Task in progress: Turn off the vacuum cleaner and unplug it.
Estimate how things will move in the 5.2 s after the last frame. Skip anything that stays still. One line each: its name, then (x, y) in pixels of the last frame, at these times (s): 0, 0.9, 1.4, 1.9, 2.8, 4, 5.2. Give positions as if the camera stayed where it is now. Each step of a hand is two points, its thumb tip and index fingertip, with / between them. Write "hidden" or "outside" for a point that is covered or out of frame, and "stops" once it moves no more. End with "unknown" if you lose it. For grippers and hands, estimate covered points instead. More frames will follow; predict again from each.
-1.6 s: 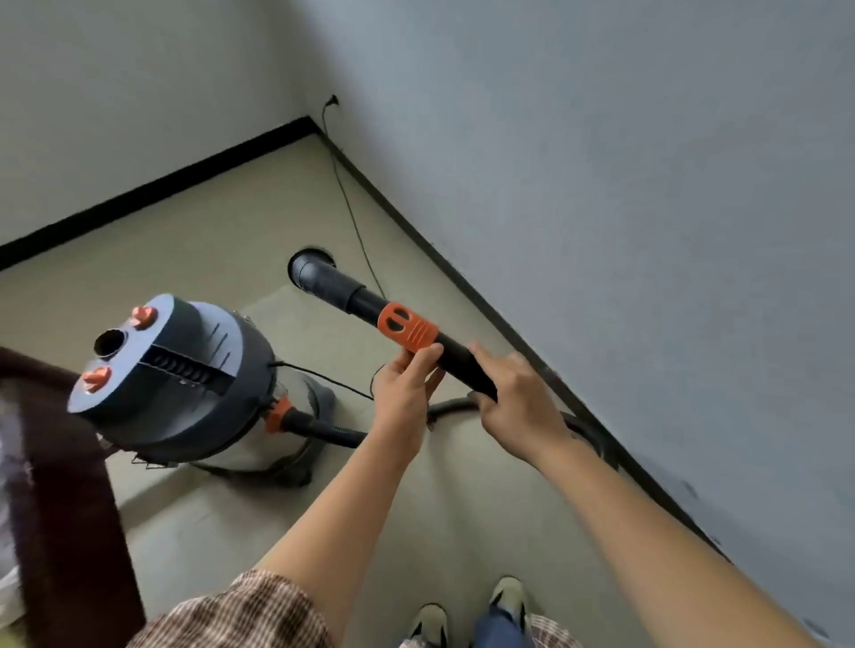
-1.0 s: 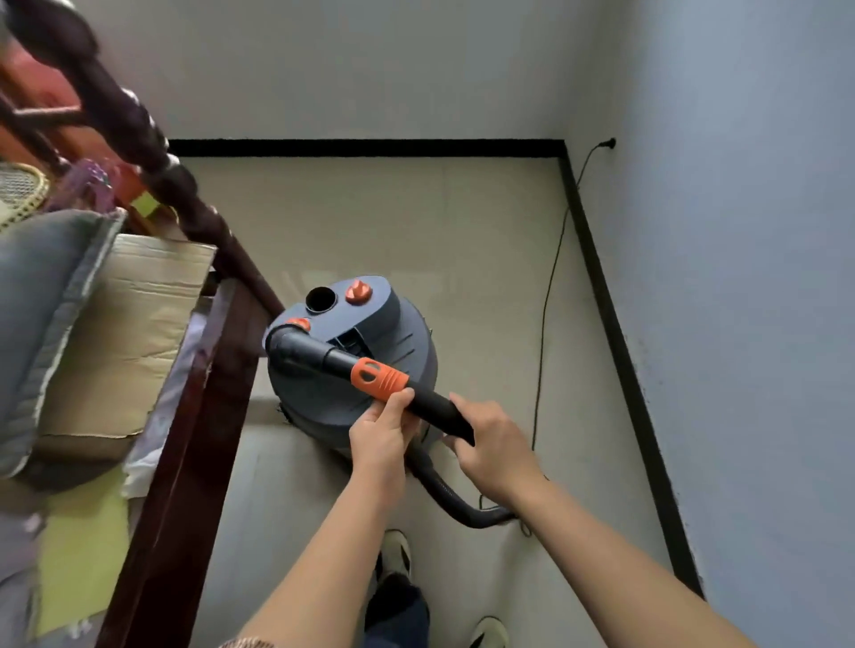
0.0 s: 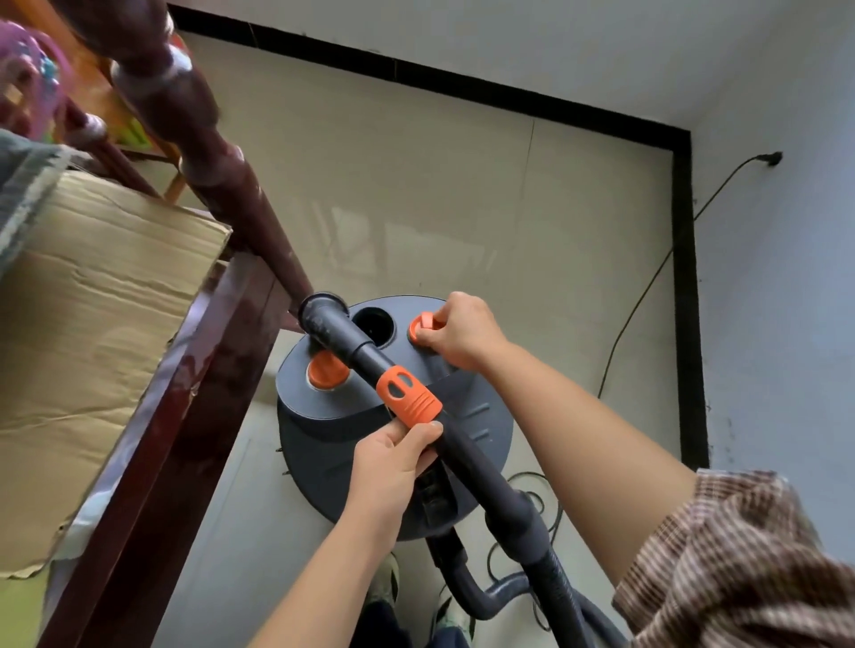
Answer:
grey canister vacuum cleaner: (390, 412) (390, 412) (390, 412) (390, 412) (397, 414) (450, 261) (353, 359)
black vacuum hose with orange-trimmed handle: (452, 444) (457, 403) (405, 408) (332, 413) (352, 459) (402, 313) (498, 249)
left hand: (437, 426)/(447, 426) (469, 408)/(469, 400) (356, 491)/(365, 487) (354, 457)/(323, 435) (369, 515)/(343, 468) (508, 300)/(470, 286) (657, 184)/(636, 167)
right hand: (422, 327)/(454, 336) (597, 547)/(608, 529) (582, 437)/(573, 423) (430, 357)/(394, 313) (389, 421)/(420, 359) (500, 248)/(491, 202) (689, 183)/(676, 170)

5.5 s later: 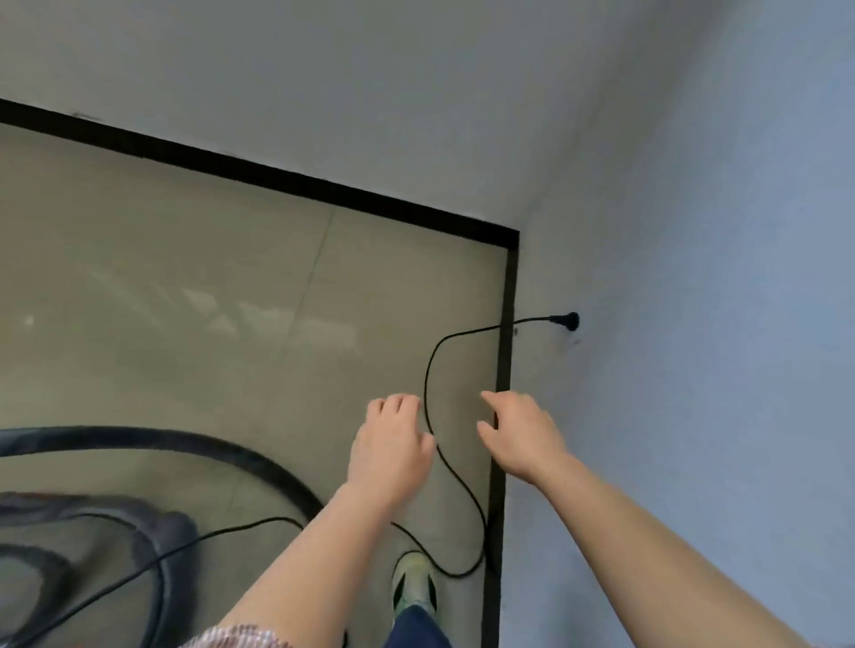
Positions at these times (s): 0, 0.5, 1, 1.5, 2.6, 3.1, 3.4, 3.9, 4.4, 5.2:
black power cord with plug: (474, 505) (512, 323) (470, 299) (416, 373) (305, 549) (273, 559) outside outside outside outside
left hand: (422, 422)/(417, 392) (510, 332)/(503, 307) (457, 310)/(450, 323) (364, 438)/(376, 448) (280, 619)/(274, 606) (270, 585)/(276, 576) outside outside outside outside
right hand: (481, 418)/(482, 389) (570, 334)/(561, 304) (512, 296)/(512, 295) (483, 412)/(484, 431) (355, 537)/(347, 520) (323, 505)/(326, 503) (274, 586)/(267, 589) (303, 604)/(272, 599) outside outside

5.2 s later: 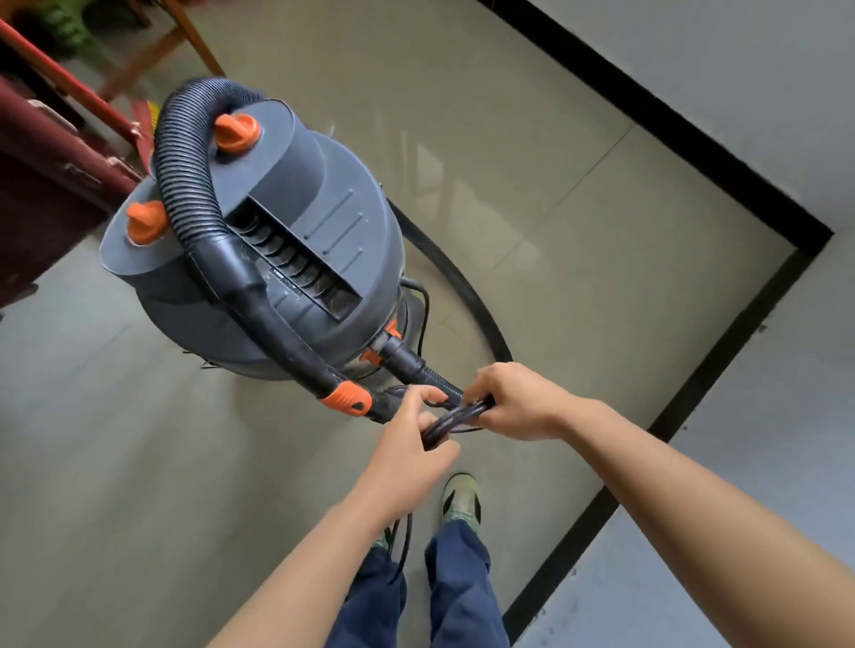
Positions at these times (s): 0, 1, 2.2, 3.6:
grey canister vacuum cleaner: (267, 251) (267, 251) (292, 195) (233, 28)
black vacuum hose with orange-trimmed handle: (267, 327) (267, 327) (258, 196) outside
black power cord with plug: (448, 424) (393, 343) (327, 292) (327, 292)
left hand: (450, 442)/(448, 405) (377, 364)/(378, 339) (220, 126)/(136, 89) outside
right hand: (459, 417)/(474, 422) (409, 322)/(407, 315) (309, 165)/(337, 164) outside

